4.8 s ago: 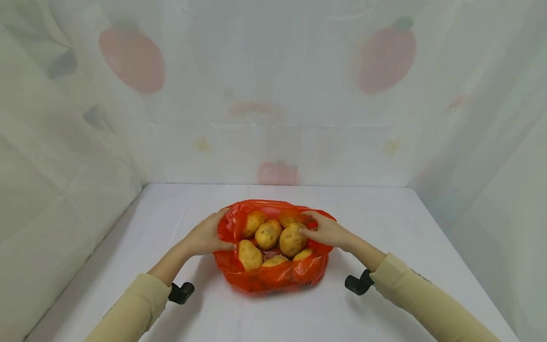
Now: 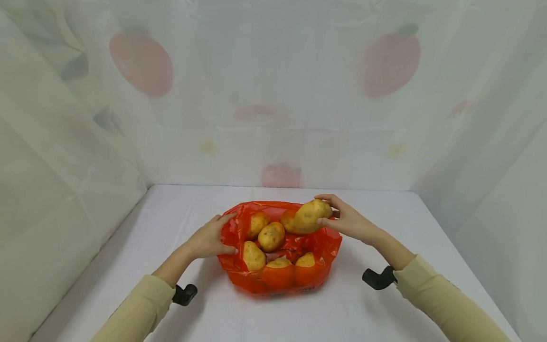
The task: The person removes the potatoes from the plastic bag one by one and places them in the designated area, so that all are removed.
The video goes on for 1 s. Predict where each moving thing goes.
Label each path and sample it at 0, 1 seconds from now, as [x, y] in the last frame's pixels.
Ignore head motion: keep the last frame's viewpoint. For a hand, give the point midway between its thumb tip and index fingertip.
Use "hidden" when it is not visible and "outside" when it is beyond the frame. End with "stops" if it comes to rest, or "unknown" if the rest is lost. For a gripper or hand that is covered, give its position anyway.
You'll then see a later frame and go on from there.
yellow potato with dark spots: [313, 216] [348, 194]
right hand: [310, 211] [348, 191]

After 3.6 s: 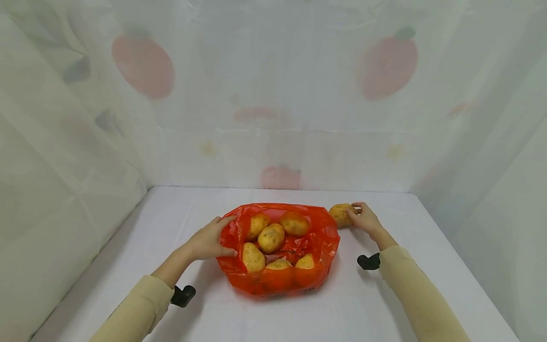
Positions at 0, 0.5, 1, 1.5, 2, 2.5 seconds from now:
right hand: [345, 208] [344, 208] [346, 207] [351, 204] [353, 201] [345, 196]

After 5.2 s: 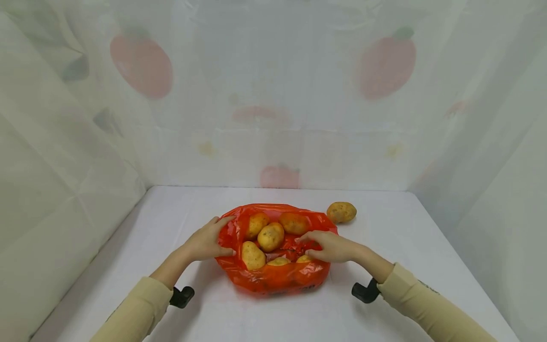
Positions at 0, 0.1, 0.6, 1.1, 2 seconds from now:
right hand: [297, 250] [297, 250] [300, 258] [301, 262] [300, 258]

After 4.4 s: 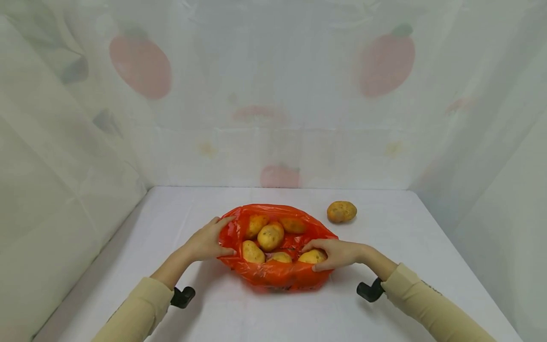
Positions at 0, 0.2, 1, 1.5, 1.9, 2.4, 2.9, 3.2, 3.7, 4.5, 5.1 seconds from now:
smooth yellow potato: [312, 258] [312, 258] [311, 255] [311, 253] [310, 244] [313, 234] [321, 225] [327, 220] [341, 211] [360, 204] [371, 204]
right hand: [302, 263] [302, 264] [302, 255] [302, 252] [303, 241] [308, 231] [318, 221] [325, 216] [340, 206] [358, 199] [370, 198]

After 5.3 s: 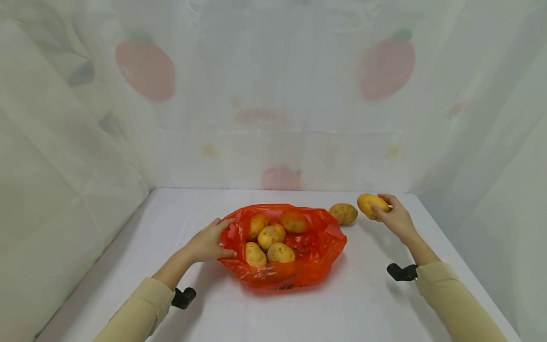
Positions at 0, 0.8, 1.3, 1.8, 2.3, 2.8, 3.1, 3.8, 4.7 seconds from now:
right hand: [372, 200] [371, 205] [370, 206] [369, 207] [368, 208] [368, 207] [368, 206] [359, 196] [335, 196]

